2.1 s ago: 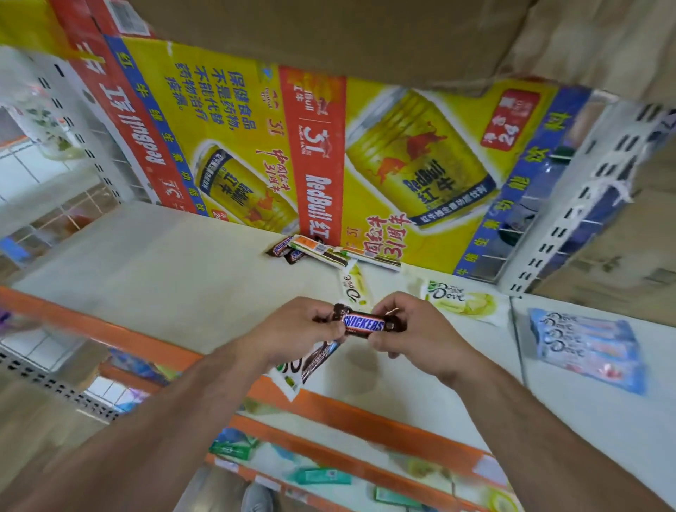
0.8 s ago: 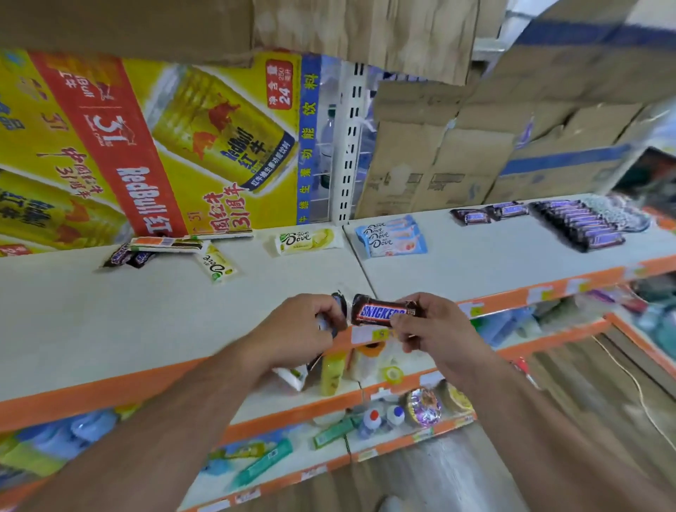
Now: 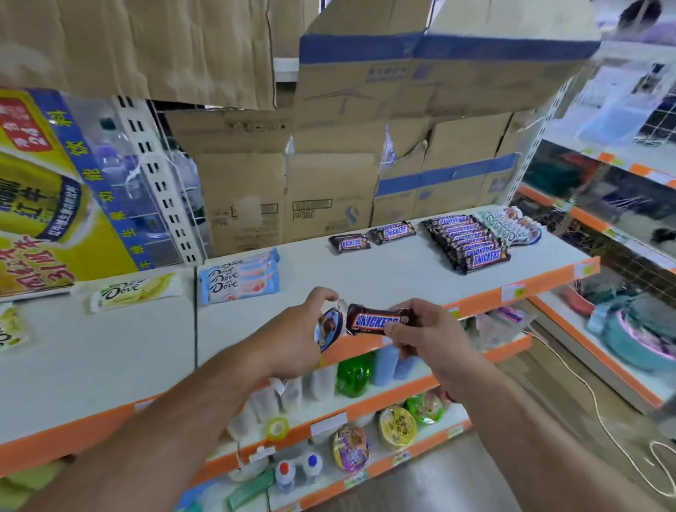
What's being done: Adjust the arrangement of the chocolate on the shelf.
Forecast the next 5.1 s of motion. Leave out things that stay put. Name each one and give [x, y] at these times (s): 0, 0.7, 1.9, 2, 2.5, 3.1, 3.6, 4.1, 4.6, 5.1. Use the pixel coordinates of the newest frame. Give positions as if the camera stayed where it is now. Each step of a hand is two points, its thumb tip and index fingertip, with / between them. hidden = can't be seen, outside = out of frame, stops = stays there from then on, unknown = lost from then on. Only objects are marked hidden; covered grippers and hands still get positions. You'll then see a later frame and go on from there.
small Snickers bar: [379, 322] [390, 261] [355, 250] stops
white Dove bar with blue and brown print: [326, 329] [342, 288] [354, 284] [358, 281] [378, 266] [438, 273] [512, 262] [524, 247] [519, 245] [528, 241]
left hand: [313, 344]/[340, 299] [335, 280]/[360, 270] [361, 275]/[369, 257] [366, 272]/[373, 255] [374, 244]/[378, 247] [413, 271]/[424, 257] [502, 255]/[506, 242] [517, 242]/[517, 229] [514, 241]/[511, 230] [520, 253]/[505, 237]
right hand: [385, 329]/[388, 323] [395, 263]/[397, 259] [373, 255]/[376, 258] [378, 263]/[380, 264] [399, 253]/[405, 254] [464, 268]/[466, 269] [538, 254]/[536, 256] [547, 237]/[550, 239] [546, 234]/[562, 229] [544, 258]/[535, 250]

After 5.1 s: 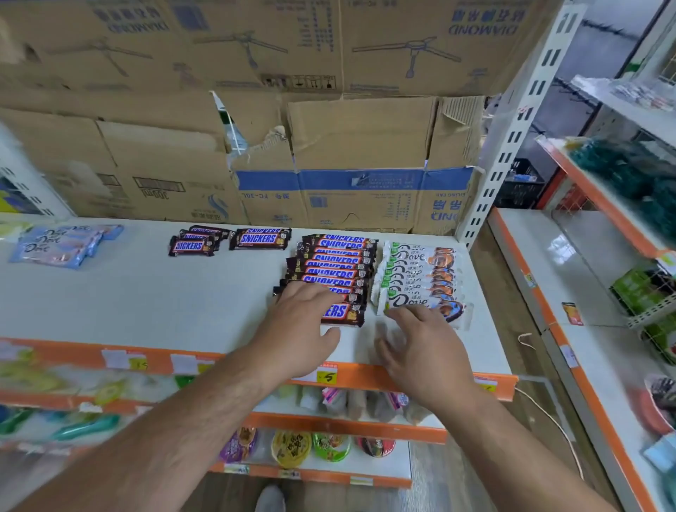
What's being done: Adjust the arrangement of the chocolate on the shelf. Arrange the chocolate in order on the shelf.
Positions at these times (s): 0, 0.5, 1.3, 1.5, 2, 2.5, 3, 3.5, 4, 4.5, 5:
left hand: [339, 322]/[343, 290] [182, 343]/[188, 304] outside outside outside outside outside outside outside outside outside
right hand: [382, 342]/[389, 324] [221, 360]/[230, 324] outside outside outside outside outside outside outside outside outside

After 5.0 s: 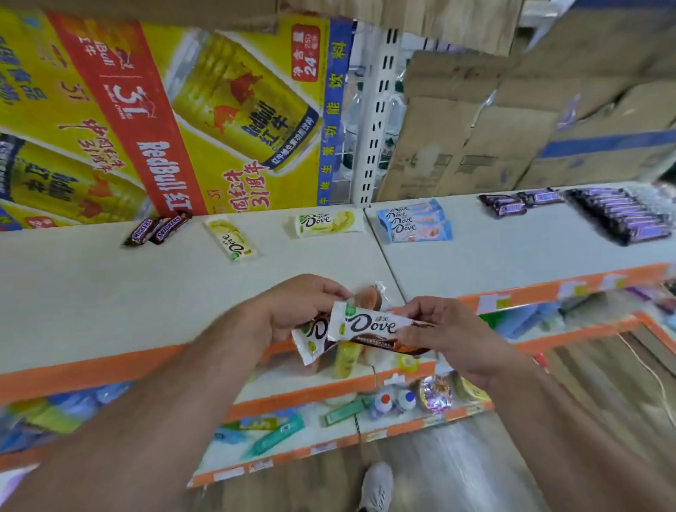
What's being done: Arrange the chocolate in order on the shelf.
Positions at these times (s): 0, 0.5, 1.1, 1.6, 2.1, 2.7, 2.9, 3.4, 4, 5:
white Dove bar with brown swirl: [322, 333] [471, 327] [630, 300] [660, 232] [666, 198] outside outside outside outside outside
white Dove bar with brown swirl: [378, 329] [530, 330] outside outside outside outside outside outside stops
left hand: [344, 312]/[353, 309] [490, 316]/[498, 313] [632, 292]/[648, 288] [665, 231]/outside [662, 196]/[661, 192] outside outside outside outside outside/[665, 216]
right hand: [395, 339]/[398, 329] [559, 335]/[568, 326] outside outside outside outside outside outside outside outside

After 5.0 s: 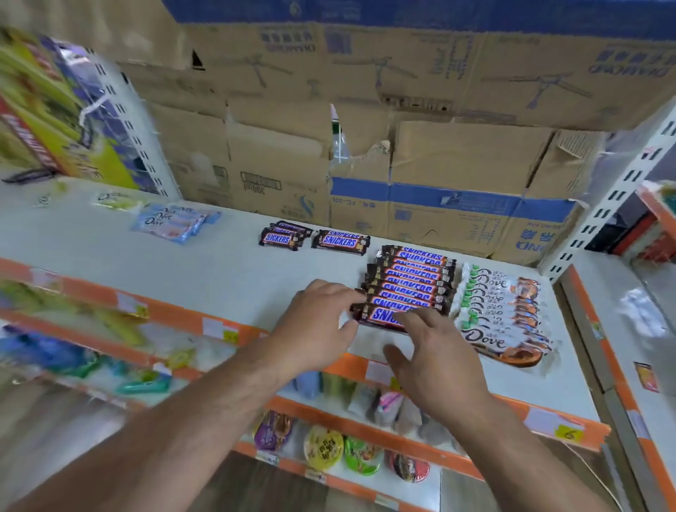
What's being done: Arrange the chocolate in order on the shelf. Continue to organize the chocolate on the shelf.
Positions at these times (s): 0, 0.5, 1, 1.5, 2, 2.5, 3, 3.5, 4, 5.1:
small Snickers bar: [23, 175] [23, 175] [23, 175] [23, 175] [23, 175] [23, 175] [23, 178] outside outside [9, 236]
small Snickers bar: [38, 177] [38, 177] [38, 177] [38, 177] [38, 177] [38, 177] [29, 187] outside [11, 206] [19, 255]
left hand: [355, 317]/[366, 292] [117, 338]/[137, 309] outside outside outside/[8, 195] outside/[3, 167] [7, 179]/[19, 176] outside outside outside/[5, 227]
right hand: [388, 351]/[397, 324] [160, 362]/[169, 327] outside/[15, 301] [13, 234]/[23, 216] [23, 209]/[37, 198] [14, 187]/[31, 178] [22, 194]/[28, 181] outside [13, 212]/[6, 197] [13, 271]/[25, 250]

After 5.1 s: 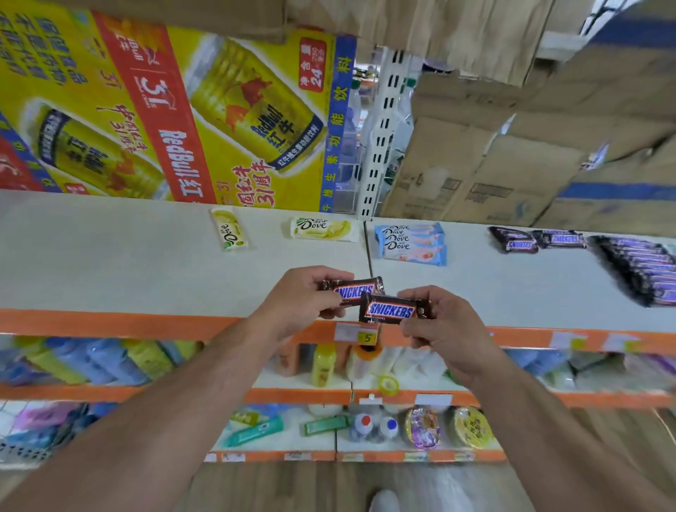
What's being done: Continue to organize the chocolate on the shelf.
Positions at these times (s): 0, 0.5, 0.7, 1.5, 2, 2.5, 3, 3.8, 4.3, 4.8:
small Snickers bar: [353, 290] [470, 295] [517, 294] [526, 261] [527, 252] stops
small Snickers bar: [394, 310] [508, 315] [564, 314] [571, 273] [562, 267] [537, 266] [525, 256] stops
left hand: [336, 301]/[353, 281] [455, 305]/[474, 288] [504, 302]/[516, 290] [513, 262]/[520, 254] [517, 249]/[515, 249] [505, 247]/[500, 238] [497, 253]/[494, 245] [496, 285]/[475, 260] [393, 313]/[366, 278] [309, 288]/[290, 256]
right hand: [401, 330]/[399, 303] [520, 335]/[518, 310] [580, 334]/[576, 308] [586, 286]/[580, 269] [577, 274]/[571, 260] [551, 267]/[554, 257] [542, 256]/[549, 249] [516, 296]/[493, 273] [410, 314]/[390, 279] [330, 281]/[319, 252]

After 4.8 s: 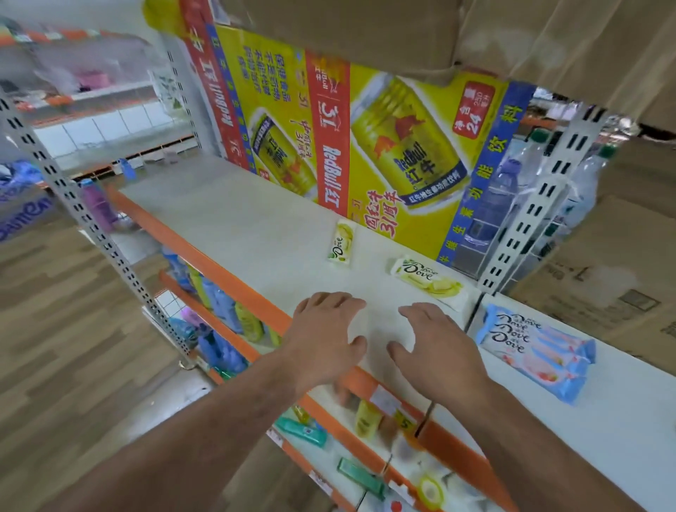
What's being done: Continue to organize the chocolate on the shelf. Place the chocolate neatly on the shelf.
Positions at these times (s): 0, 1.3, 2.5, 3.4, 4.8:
yellow and white Dove bar: [431, 274] [425, 274] [513, 360] outside [434, 284]
yellow and white Dove bar: [427, 283] [413, 307] [511, 411] outside [449, 325]
left hand: [365, 333]/[365, 293] [415, 277]/[418, 266] [481, 355]/[491, 345] outside [420, 280]/[425, 273]
right hand: [390, 338]/[399, 302] [415, 316]/[428, 302] [538, 436]/[545, 428] outside [463, 333]/[468, 322]

